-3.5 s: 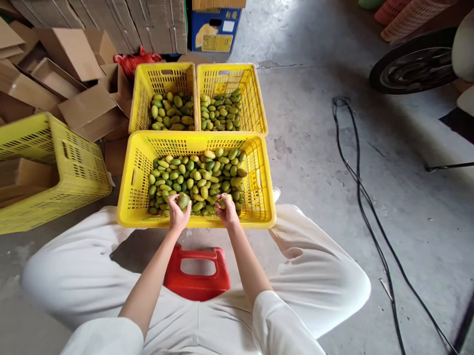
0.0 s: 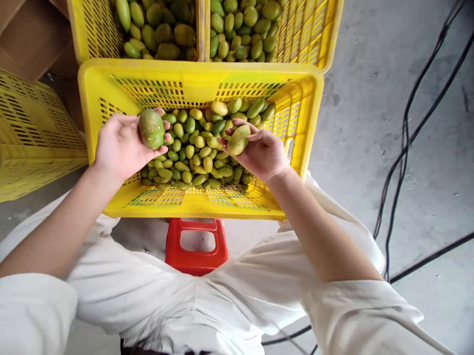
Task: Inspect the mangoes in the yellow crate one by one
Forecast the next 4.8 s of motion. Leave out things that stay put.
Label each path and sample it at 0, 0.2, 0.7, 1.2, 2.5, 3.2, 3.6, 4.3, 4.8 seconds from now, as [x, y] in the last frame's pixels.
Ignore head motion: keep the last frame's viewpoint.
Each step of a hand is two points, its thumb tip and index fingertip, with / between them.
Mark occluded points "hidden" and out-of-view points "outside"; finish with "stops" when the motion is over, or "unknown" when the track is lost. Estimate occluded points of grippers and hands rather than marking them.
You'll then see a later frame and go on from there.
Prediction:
plump green mango with a brownish patch: [152, 129] [156, 127] [150, 141] [158, 142] [152, 122] [150, 123] [138, 117] [148, 128] [143, 115]
slender yellow-green mango: [238, 140] [240, 142] [243, 132] [257, 143] [254, 123] [262, 128] [259, 118] [262, 139] [260, 137]
left hand: [142, 107]/[158, 106] [148, 112]/[157, 110] [159, 122]/[157, 126] [155, 120]/[168, 124] [143, 104]/[156, 113] [139, 107]/[160, 104] [118, 95]/[138, 112] [135, 110]/[151, 112] [131, 100]/[142, 105]
right hand: [249, 123]/[237, 124] [241, 130]/[234, 128] [251, 122]/[239, 119] [252, 120]/[250, 127] [264, 110]/[255, 113] [276, 98]/[256, 120] [273, 101]/[255, 117] [262, 109]/[262, 120] [260, 116]/[252, 118]

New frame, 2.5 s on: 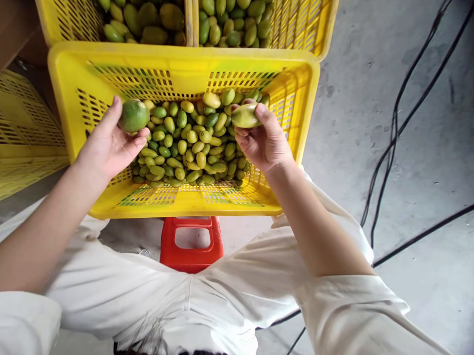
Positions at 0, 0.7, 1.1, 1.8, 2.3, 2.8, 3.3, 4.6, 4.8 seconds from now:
plump green mango with a brownish patch: [133, 116] [131, 118] [116, 110] [129, 123] [123, 108] [119, 115] [122, 121] [128, 119] [135, 119]
slender yellow-green mango: [246, 116] [254, 121] [251, 111] [254, 133] [252, 131] [245, 125] [250, 120] [254, 124] [249, 129]
left hand: [121, 96]/[137, 106] [117, 99]/[139, 95] [90, 85]/[115, 105] [112, 102]/[131, 105] [108, 91]/[121, 97] [98, 84]/[127, 100] [108, 99]/[130, 102] [117, 85]/[138, 104] [118, 100]/[142, 102]
right hand: [256, 101]/[247, 105] [268, 87]/[247, 112] [265, 91]/[246, 109] [254, 101]/[254, 112] [252, 108]/[244, 110] [248, 103]/[241, 119] [258, 95]/[251, 117] [258, 95]/[248, 114] [253, 103]/[249, 118]

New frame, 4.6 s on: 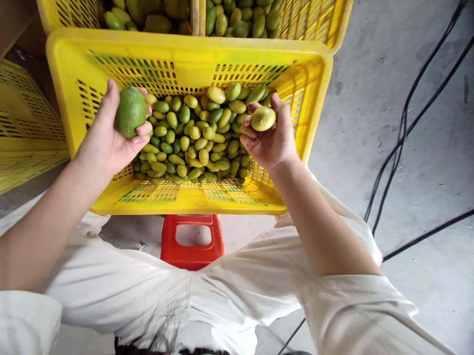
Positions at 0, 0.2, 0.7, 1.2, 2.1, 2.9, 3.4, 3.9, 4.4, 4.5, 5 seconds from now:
plump green mango with a brownish patch: [130, 111] [137, 111] [123, 111] [135, 107] [147, 124] [127, 111] [134, 116] stops
slender yellow-green mango: [263, 119] [257, 124] [253, 114] [270, 110] [261, 135] [243, 120] [259, 126] [253, 132] [245, 143] [239, 143] [244, 138]
left hand: [118, 73]/[141, 94] [119, 90]/[146, 92] [103, 80]/[135, 92] [126, 82]/[134, 102] [137, 100]/[155, 106] [127, 95]/[135, 99] [136, 103]/[145, 105] [135, 101]/[144, 105] [131, 102]/[146, 106] stops
right hand: [269, 87]/[256, 108] [263, 96]/[257, 113] [269, 90]/[253, 100] [282, 82]/[264, 108] [269, 90]/[261, 122] [250, 116]/[245, 89] [268, 93]/[251, 115] [252, 106]/[263, 114] [234, 118]/[244, 126] [234, 120]/[241, 124] [250, 104]/[244, 124]

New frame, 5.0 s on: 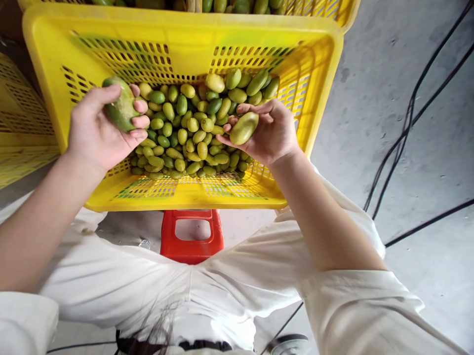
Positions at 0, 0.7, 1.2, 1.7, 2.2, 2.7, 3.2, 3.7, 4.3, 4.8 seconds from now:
plump green mango with a brownish patch: [120, 104] [121, 104] [121, 105] [121, 105] [121, 105] [123, 104] [118, 114] [112, 113] [134, 105] [123, 118]
slender yellow-green mango: [244, 128] [243, 117] [259, 117] [258, 123] [252, 116] [249, 113] [257, 126] [259, 112] [245, 107] [256, 121]
left hand: [118, 87]/[134, 93] [118, 85]/[133, 92] [122, 87]/[133, 93] [123, 86]/[132, 92] [121, 86]/[133, 93] [109, 77]/[125, 89] [112, 81]/[123, 85] [120, 87]/[115, 94] [114, 81]/[134, 85] [132, 95]/[133, 100]
right hand: [251, 90]/[244, 113] [251, 93]/[247, 103] [263, 79]/[255, 100] [254, 90]/[262, 107] [254, 92]/[252, 100] [263, 78]/[250, 98] [259, 86]/[259, 103] [250, 104]/[253, 97] [261, 86]/[247, 89] [258, 84]/[257, 95]

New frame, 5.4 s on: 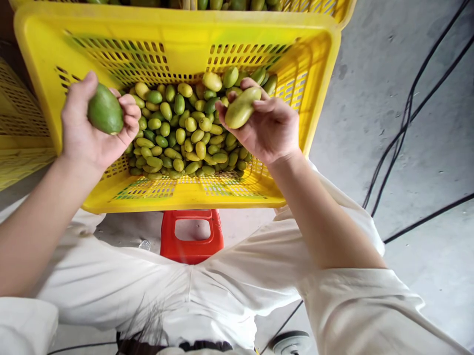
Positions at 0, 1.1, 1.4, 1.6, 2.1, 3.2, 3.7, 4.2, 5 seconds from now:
plump green mango with a brownish patch: [104, 108] [119, 121] [126, 111] [126, 108] [112, 119] [95, 78] [104, 96] [71, 77] [111, 86]
slender yellow-green mango: [242, 107] [248, 116] [244, 110] [238, 106] [253, 119] [255, 100] [246, 99] [255, 115] [247, 110]
left hand: [98, 69]/[110, 92] [123, 97]/[121, 96] [107, 85]/[126, 87] [113, 81]/[128, 91] [116, 89]/[119, 93] [31, 25]/[94, 68] [78, 66]/[109, 67] [26, 38]/[81, 65] [75, 47]/[100, 67]
right hand: [257, 94]/[250, 89] [239, 95]/[243, 102] [249, 86]/[246, 92] [251, 82]/[247, 90] [256, 79]/[251, 96] [269, 64]/[251, 93] [256, 77]/[253, 86] [257, 79]/[250, 97] [250, 77]/[239, 97]

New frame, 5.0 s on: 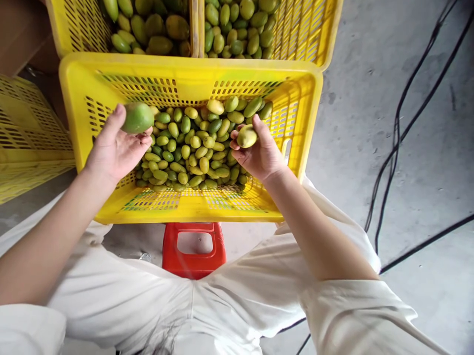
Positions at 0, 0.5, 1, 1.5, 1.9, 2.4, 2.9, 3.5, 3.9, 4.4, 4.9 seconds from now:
plump green mango with a brownish patch: [137, 117] [130, 126] [149, 120] [137, 140] [140, 126] [143, 131] [127, 142] [128, 139] [129, 139] [129, 140] [145, 133]
slender yellow-green mango: [247, 136] [243, 138] [231, 132] [246, 139] [238, 136] [246, 140] [255, 138] [252, 138] [247, 138] [246, 144] [238, 137]
left hand: [115, 92]/[131, 105] [116, 98]/[127, 112] [146, 117]/[142, 113] [138, 117]/[139, 120] [131, 106]/[142, 111] [130, 103]/[146, 106] [140, 122]/[136, 118] [132, 115]/[126, 118] [124, 108]/[130, 117] [138, 120]/[126, 120] [135, 119]/[147, 117]
right hand: [250, 111]/[240, 125] [251, 113]/[240, 124] [242, 124]/[236, 124] [245, 118]/[237, 121] [248, 121]/[235, 111] [252, 116]/[247, 126] [253, 113]/[246, 119] [250, 115]/[249, 125] [247, 115]/[240, 120] [236, 127]/[240, 132] [246, 122]/[237, 116]

